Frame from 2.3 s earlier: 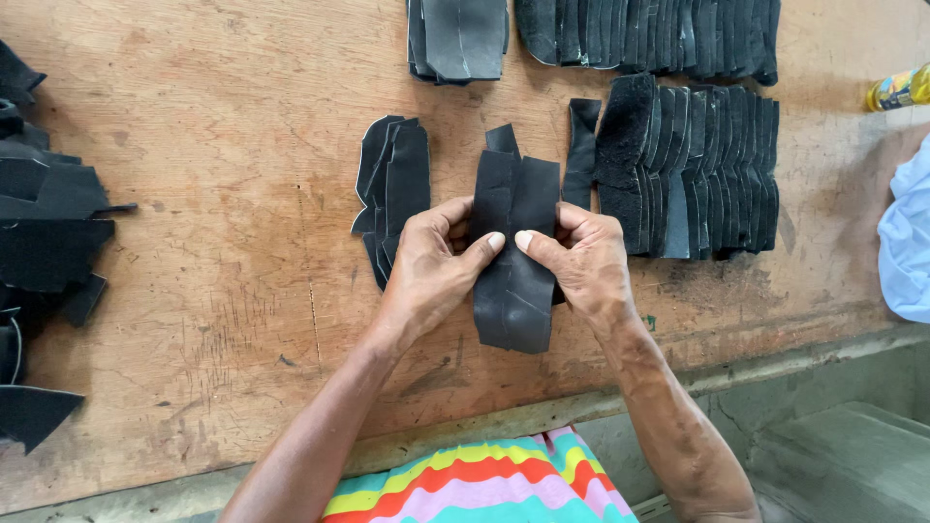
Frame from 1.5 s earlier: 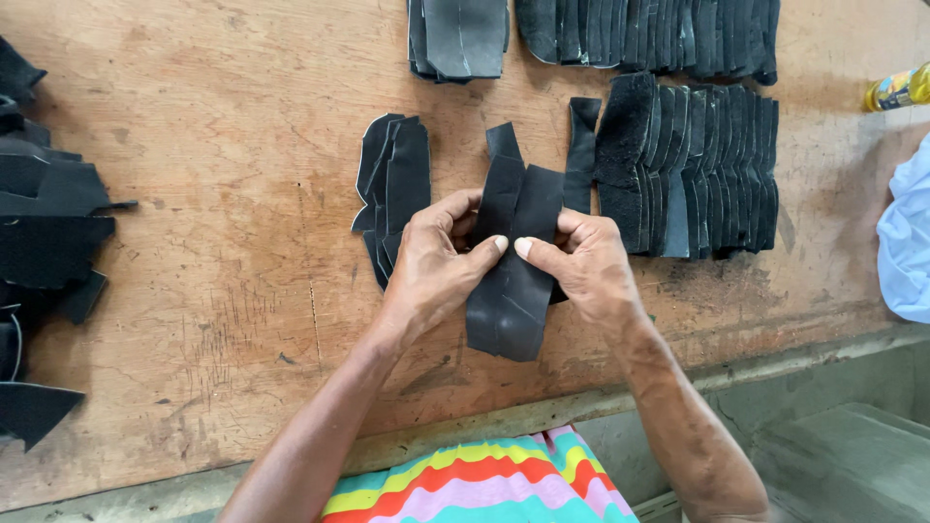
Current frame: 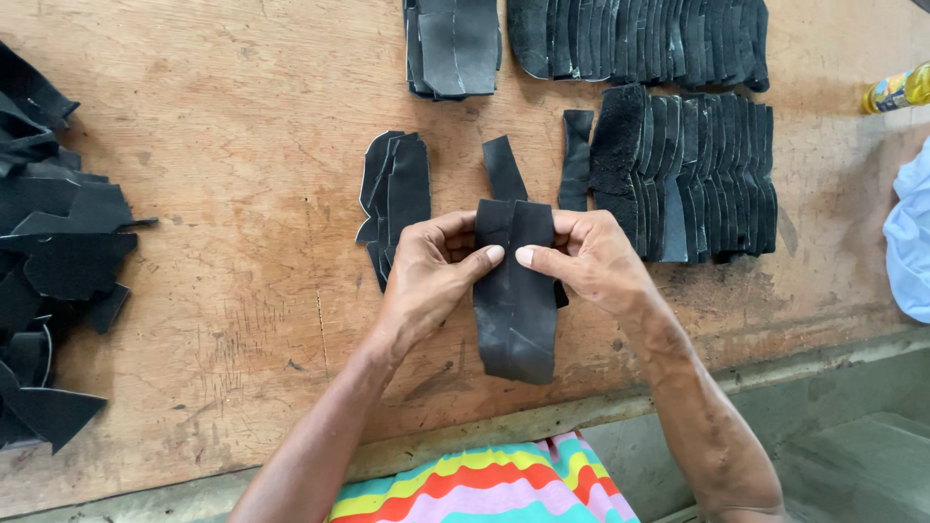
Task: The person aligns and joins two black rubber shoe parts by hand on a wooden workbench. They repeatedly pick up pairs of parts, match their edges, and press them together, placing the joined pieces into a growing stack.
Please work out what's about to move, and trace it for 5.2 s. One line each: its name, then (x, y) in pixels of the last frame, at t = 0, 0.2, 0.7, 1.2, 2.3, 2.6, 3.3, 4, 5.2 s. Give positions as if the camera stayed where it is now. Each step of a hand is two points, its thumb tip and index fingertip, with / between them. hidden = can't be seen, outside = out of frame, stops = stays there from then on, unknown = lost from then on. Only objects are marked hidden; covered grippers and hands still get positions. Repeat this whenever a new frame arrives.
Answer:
right hand: (522, 255)/(511, 236) (521, 250)/(513, 227) (522, 250)/(515, 231) (533, 251)/(536, 242) (519, 240)/(518, 222) (518, 238)/(518, 222) (517, 243)/(515, 229) (522, 241)/(519, 227) (523, 231)/(522, 221)

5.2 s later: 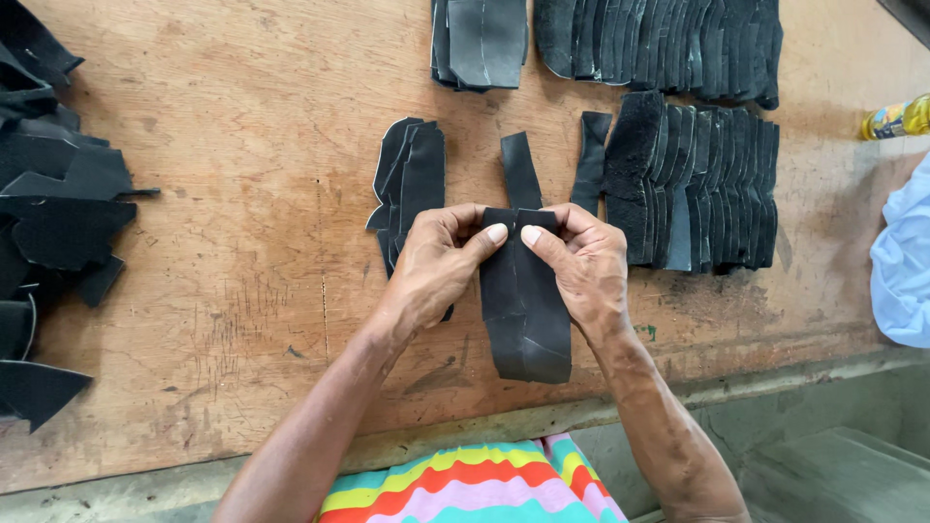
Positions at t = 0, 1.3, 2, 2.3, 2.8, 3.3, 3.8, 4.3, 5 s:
joined pair of black rubber pieces: (523, 291) (524, 296) (519, 305) (507, 326) (519, 297) (509, 295) (507, 302) (512, 291) (517, 279)
left hand: (504, 230)/(513, 229) (506, 235)/(513, 228) (505, 239)/(507, 235) (501, 248)/(502, 239) (494, 223)/(505, 220) (491, 228)/(498, 221) (482, 223)/(499, 217) (497, 239)/(508, 221) (504, 231)/(511, 229)
right hand: (528, 230)/(527, 220) (525, 237)/(521, 228) (522, 236)/(517, 240) (521, 247)/(522, 246) (633, 328)/(628, 309) unknown

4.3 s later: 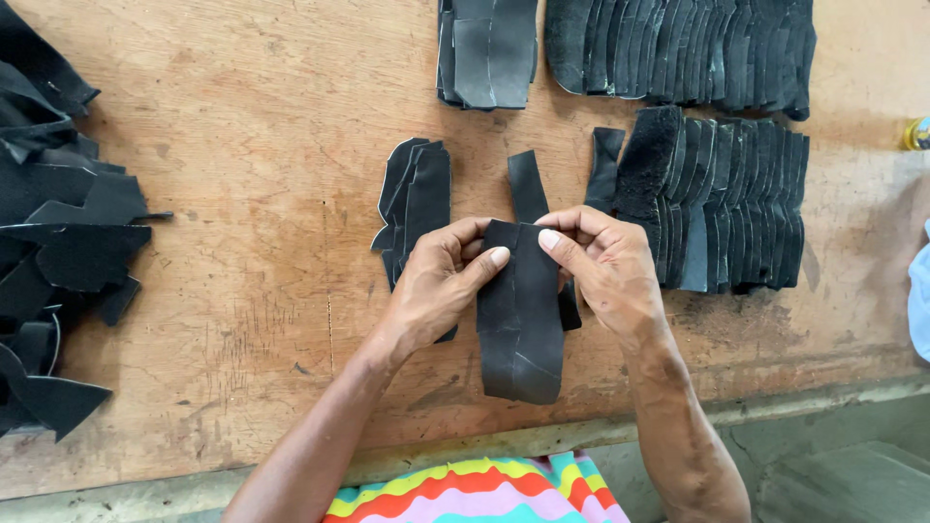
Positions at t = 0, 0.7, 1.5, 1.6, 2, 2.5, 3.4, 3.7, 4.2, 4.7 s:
joined pair of black rubber pieces: (519, 308) (526, 303) (522, 254) (522, 262) (529, 155) outside (499, 16) stops
wide rounded black rubber piece: (427, 224) (427, 224) (427, 224) (427, 224) (427, 224) (427, 224) (422, 252) (455, 212) (529, 356) (467, 332)
left hand: (506, 253)/(518, 235) (513, 247)/(520, 243) (509, 269)/(504, 217) (510, 266)/(509, 213) (478, 232)/(459, 164) (441, 206)/(443, 175) (402, 193)/(385, 150) (402, 179)/(400, 153) (434, 199)/(429, 168) (438, 249)/(489, 231)
right hand: (545, 238)/(538, 226) (528, 253)/(518, 239) (534, 261)/(534, 233) (532, 260)/(537, 229) (548, 170)/(567, 126) (507, 26)/outside (439, 232)/(436, 152) (459, 229)/(460, 203) (557, 341)/(557, 325) (506, 239)/(507, 214)

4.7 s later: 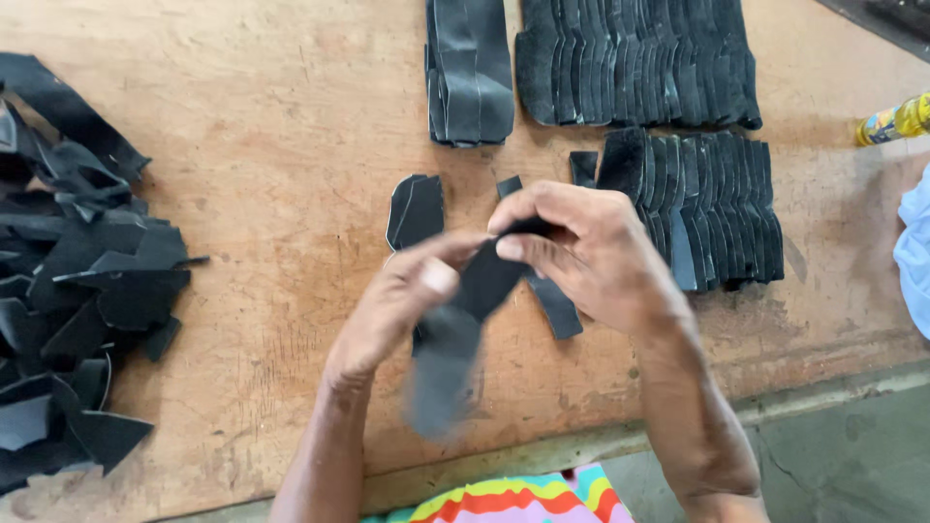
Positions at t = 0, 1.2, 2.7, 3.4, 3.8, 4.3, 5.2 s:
wide rounded black rubber piece: (472, 302) (441, 245) (502, 268) (495, 267) (494, 270) (490, 269) (487, 270)
narrow black rubber strip: (546, 286) (529, 279) (537, 267) (532, 262) stops
left hand: (444, 265)/(489, 249) (442, 239)/(457, 232) (489, 279)/(494, 250) (497, 279)/(490, 250) stops
right hand: (504, 251)/(503, 229) (529, 331)/(541, 315) (534, 279)/(539, 256) (531, 281)/(536, 260) (529, 280)/(535, 261) (527, 277)/(533, 260) (523, 283)/(525, 255)

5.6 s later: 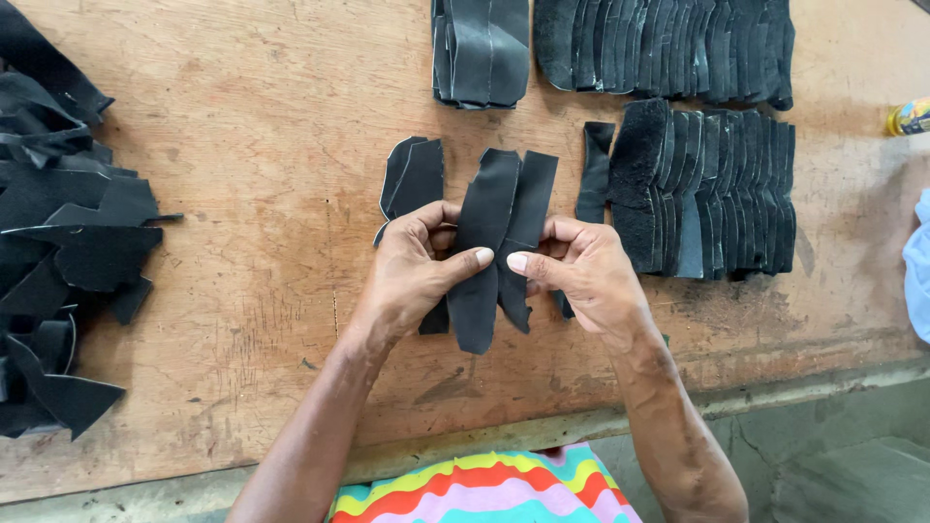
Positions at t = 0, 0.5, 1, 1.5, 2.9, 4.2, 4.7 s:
wide rounded black rubber piece: (481, 251) (481, 250) (483, 251) (481, 251) (476, 260) (481, 265) (483, 271)
narrow black rubber strip: (523, 241) (529, 241) (529, 243) (527, 243) (521, 249) (521, 254) (521, 266)

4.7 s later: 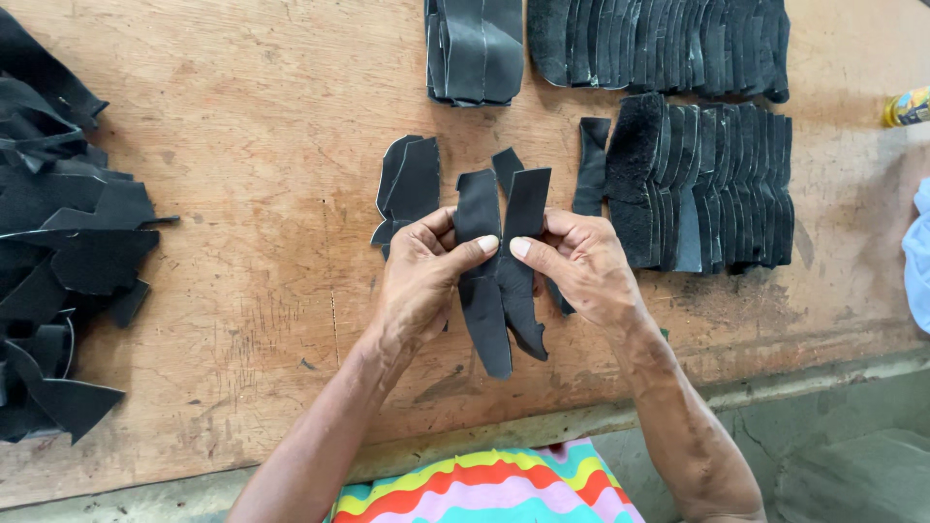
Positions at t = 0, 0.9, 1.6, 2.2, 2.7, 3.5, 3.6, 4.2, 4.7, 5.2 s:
wide rounded black rubber piece: (481, 269) (485, 269) (480, 273) (482, 278) (482, 282) (480, 278) (481, 286) (481, 287) stops
right hand: (516, 246)/(505, 233) (530, 233)/(527, 236) (517, 238)/(513, 240) (523, 229)/(518, 235) (524, 223)/(508, 226) (519, 224)/(505, 225) (518, 228)/(504, 229) (522, 233)/(510, 226) (523, 238)/(512, 228) (520, 239)/(510, 236)

